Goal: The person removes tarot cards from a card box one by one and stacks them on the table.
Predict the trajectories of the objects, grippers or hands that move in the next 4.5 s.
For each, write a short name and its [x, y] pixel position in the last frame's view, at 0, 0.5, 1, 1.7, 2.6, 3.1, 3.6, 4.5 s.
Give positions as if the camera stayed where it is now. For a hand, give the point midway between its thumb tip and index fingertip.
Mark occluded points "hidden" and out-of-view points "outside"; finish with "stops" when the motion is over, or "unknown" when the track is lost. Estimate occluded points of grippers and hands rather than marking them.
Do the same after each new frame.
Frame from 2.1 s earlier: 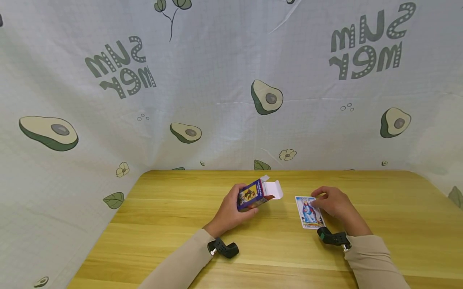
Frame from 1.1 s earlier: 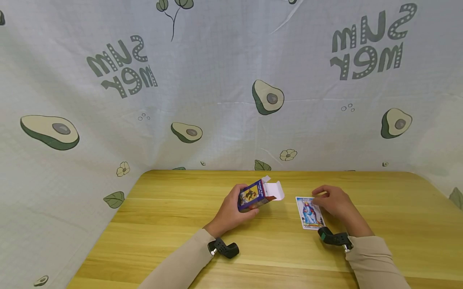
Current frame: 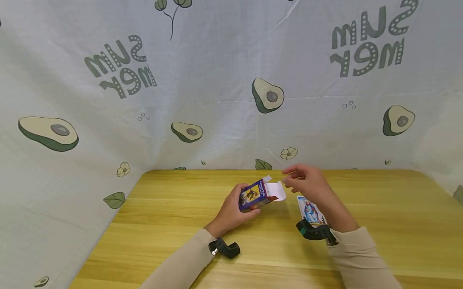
white tarot card with red-robed figure: hidden hidden [267, 189] [268, 188] [269, 189] [269, 187] [272, 187] [279, 185]
right hand: [293, 178] [285, 181] [279, 186] [278, 190] [280, 188] [282, 186] [287, 183] [301, 176]

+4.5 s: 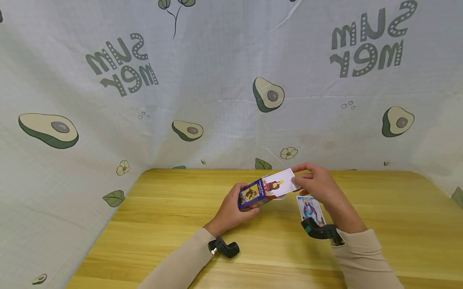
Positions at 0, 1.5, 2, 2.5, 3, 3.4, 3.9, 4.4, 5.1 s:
white tarot card with red-robed figure: [279, 185] [295, 178] [301, 179] [307, 184] [309, 187] [311, 188] [310, 188] [313, 192] [313, 200]
right hand: [301, 175] [320, 168] [326, 169] [328, 169] [328, 174] [329, 175] [330, 174] [329, 176] [328, 187]

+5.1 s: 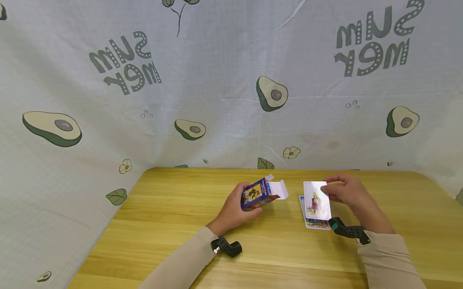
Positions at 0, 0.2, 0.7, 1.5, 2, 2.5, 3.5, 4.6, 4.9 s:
white tarot card with red-robed figure: [316, 200] [316, 203] [317, 207] [317, 207] [317, 207] [316, 209] [315, 210] [314, 211] [312, 215]
right hand: [331, 187] [331, 190] [331, 195] [332, 196] [331, 197] [330, 198] [330, 200] [329, 197] [327, 194]

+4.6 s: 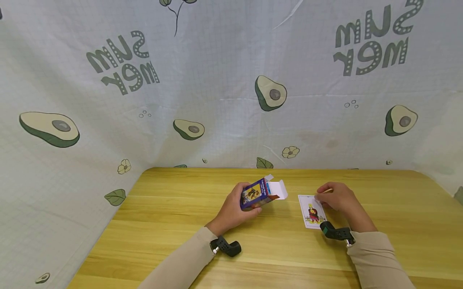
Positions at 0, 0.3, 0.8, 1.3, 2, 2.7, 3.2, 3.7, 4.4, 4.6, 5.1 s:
right hand: [328, 196] [326, 193] [317, 182] [303, 181] [292, 184] [286, 188] [283, 192] [282, 195] [282, 195] [283, 195] [286, 193]

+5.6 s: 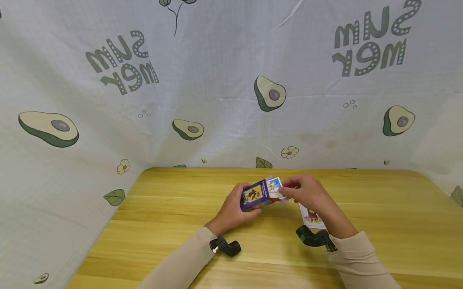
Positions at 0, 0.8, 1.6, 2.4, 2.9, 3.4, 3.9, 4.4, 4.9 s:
blue tarot card with cups and silhouette: [275, 188] [278, 187] [283, 186] [289, 183] [296, 181] [302, 178] [306, 179] [309, 182] [311, 184]
right hand: [288, 190] [296, 187] [305, 182] [315, 178] [322, 174] [327, 171] stops

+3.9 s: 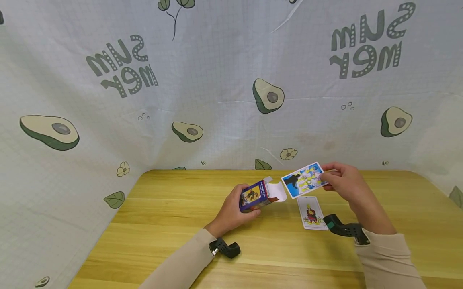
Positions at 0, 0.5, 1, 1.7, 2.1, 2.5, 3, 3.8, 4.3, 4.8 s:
blue tarot card with cups and silhouette: [305, 181] [307, 183] [310, 185] [312, 187] [312, 190] [314, 193] [314, 199] [313, 208] stops
right hand: [329, 173] [330, 172] [329, 172] [330, 173] [329, 174] [328, 177] [327, 186] [325, 195] stops

